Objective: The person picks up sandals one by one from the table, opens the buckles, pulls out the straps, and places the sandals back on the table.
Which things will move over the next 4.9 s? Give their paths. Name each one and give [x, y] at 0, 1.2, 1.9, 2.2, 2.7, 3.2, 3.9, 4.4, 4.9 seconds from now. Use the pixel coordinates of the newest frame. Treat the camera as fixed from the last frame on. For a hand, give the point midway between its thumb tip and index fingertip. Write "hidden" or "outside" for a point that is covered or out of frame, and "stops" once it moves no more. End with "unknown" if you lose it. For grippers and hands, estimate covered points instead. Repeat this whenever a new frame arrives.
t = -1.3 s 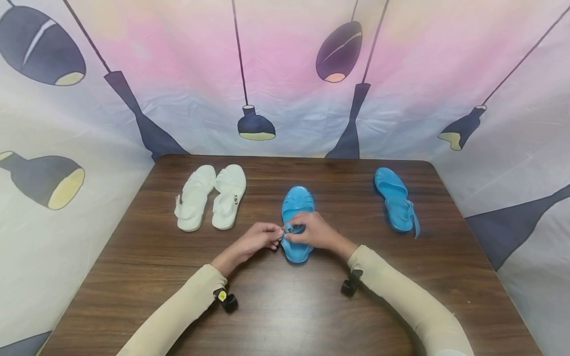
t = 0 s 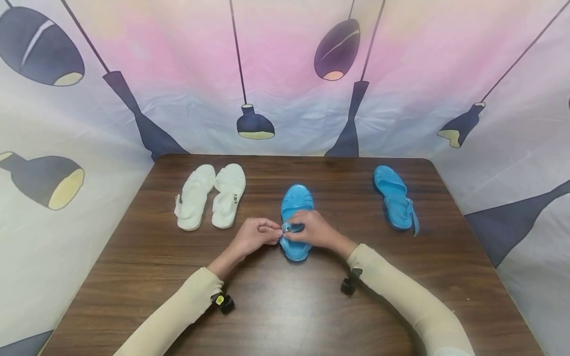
left hand: [274, 232] [280, 225] [264, 232] [259, 240] [266, 235] [286, 229] stops
right hand: [276, 234] [283, 235] [278, 232] [278, 228] [287, 221] [287, 223] [287, 226] [293, 223] [284, 228]

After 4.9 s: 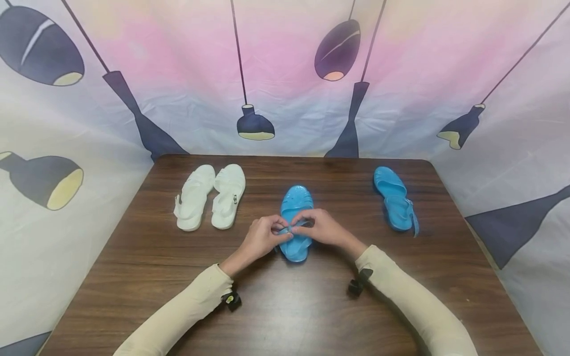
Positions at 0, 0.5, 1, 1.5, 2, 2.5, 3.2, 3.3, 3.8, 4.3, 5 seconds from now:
right hand: [284, 229] [290, 227] [294, 221] [283, 232] [289, 230] [292, 227] [299, 218] [301, 215] [291, 214] [287, 207] [305, 228]

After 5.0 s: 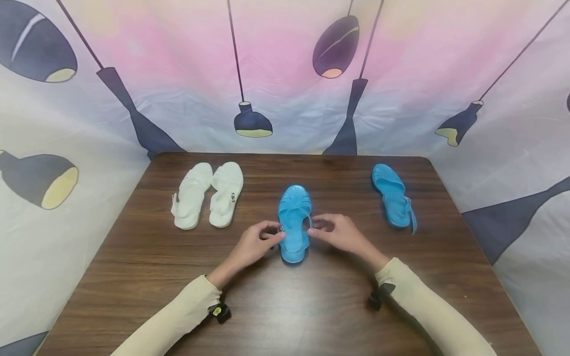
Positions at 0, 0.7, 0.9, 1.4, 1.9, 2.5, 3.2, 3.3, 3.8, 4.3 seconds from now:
blue sandal: [295, 222] [295, 224] [295, 222] [304, 217] [329, 206] [363, 190] [372, 183] [371, 184] [369, 188] [359, 199]
left hand: [276, 231] [280, 234] [280, 231] [286, 225] [305, 216] [331, 202] [349, 196] stops
right hand: [303, 226] [293, 233] [294, 232] [304, 222] [351, 197] [399, 190] unknown

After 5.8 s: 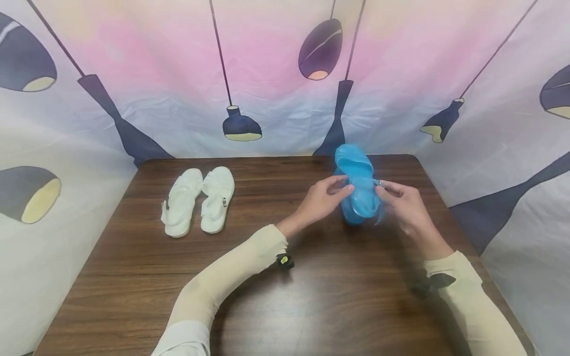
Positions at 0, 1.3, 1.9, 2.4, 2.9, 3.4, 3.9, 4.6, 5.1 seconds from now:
blue sandal: [359, 182] [291, 212] [284, 224] stops
left hand: [344, 182] [281, 222] [273, 231] [270, 226] [288, 227] [288, 237] stops
right hand: [371, 184] [296, 221] [288, 232] [288, 235] [294, 238] [293, 240] [293, 242] [290, 239] [295, 243]

